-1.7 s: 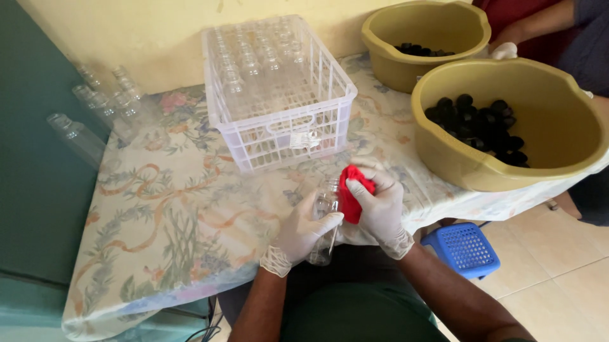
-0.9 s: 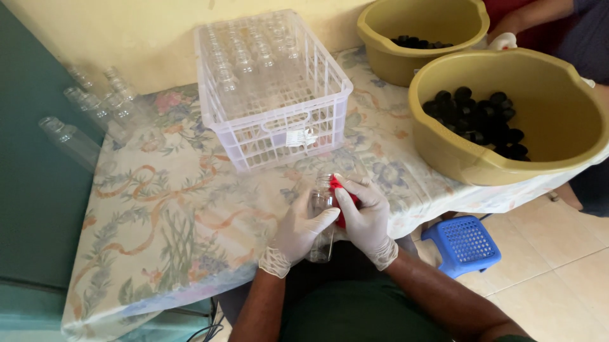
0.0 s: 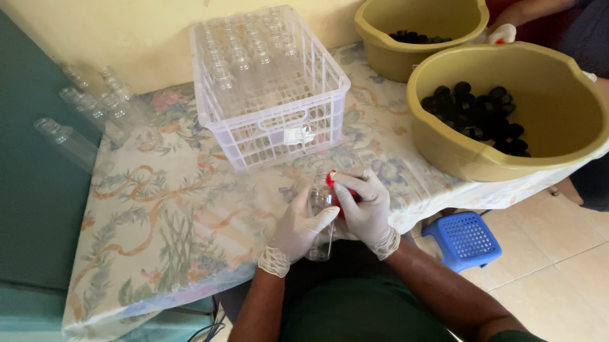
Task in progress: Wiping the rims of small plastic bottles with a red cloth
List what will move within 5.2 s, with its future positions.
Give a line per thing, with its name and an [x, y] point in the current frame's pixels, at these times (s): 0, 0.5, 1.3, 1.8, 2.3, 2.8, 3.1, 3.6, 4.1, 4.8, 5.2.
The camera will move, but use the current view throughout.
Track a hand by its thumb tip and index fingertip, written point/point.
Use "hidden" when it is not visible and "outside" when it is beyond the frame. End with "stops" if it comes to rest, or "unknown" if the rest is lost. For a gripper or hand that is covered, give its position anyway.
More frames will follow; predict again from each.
red cloth: [341, 194] [342, 194] [346, 191] [341, 190] [333, 182] [330, 182] [338, 182] [345, 196] [343, 193] [338, 186] [331, 183]
left hand: [338, 208]/[331, 188] [343, 209]/[331, 184] [340, 211]/[331, 190] [343, 210]/[332, 189] [340, 212]/[332, 195] [343, 210]/[334, 182] [332, 203]/[328, 181] [347, 224]/[339, 202] [342, 216]/[335, 191] stops

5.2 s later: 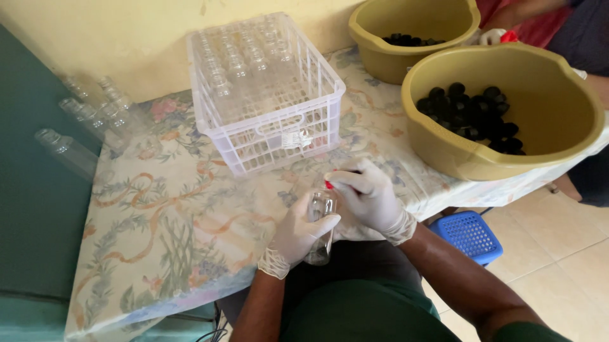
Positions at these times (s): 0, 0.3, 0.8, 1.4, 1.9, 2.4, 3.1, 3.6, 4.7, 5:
red cloth: [330, 185] [325, 185] [320, 184] [319, 186] [324, 188] [344, 194] [344, 193] [341, 192] [337, 185] [350, 199]
right hand: [334, 182]/[332, 181] [327, 182]/[325, 182] [324, 181]/[321, 180] [321, 181]/[320, 184] [326, 184]/[321, 182] [335, 184]/[334, 182] [336, 181]/[337, 179] [337, 185]/[336, 183] stops

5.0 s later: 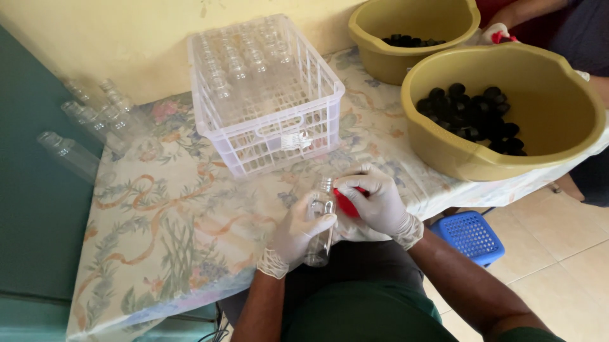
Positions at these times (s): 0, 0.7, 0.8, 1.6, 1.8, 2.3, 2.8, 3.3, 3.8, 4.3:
left hand: [341, 224]/[335, 208] [338, 217]/[331, 198] [331, 213]/[331, 199] [335, 211]/[328, 192] [337, 212]/[328, 194] [344, 213]/[332, 194] [342, 216]/[319, 190] [352, 212]/[331, 183] [341, 214]/[331, 189] [345, 213]/[335, 191]

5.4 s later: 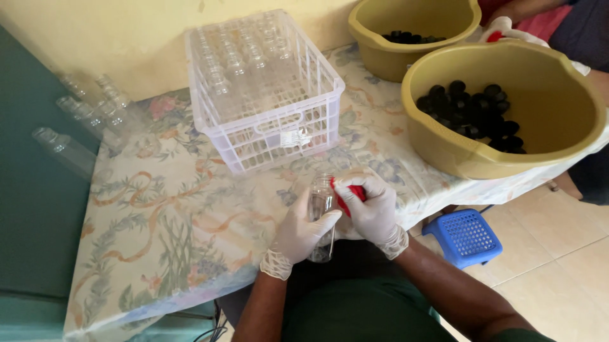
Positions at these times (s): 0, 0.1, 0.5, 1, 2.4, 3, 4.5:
left hand: [344, 210]/[329, 186] [343, 213]/[330, 189] [345, 209]/[335, 186] [346, 209]/[334, 185] [340, 210]/[331, 189] [329, 209]/[331, 189] [331, 206]/[320, 174]
right hand: [335, 186]/[339, 187] [341, 185]/[344, 185] [333, 188]/[336, 189] [332, 186]/[336, 187] [328, 187]/[329, 188] [343, 168]/[342, 155] [325, 183]/[326, 176]

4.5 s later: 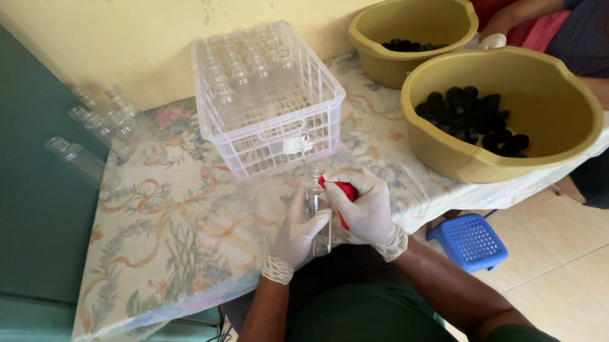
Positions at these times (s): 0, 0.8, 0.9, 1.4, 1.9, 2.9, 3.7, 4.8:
red cloth: [344, 195] [345, 191] [346, 188] [344, 190] [342, 192] [345, 187] [344, 190] [329, 182]

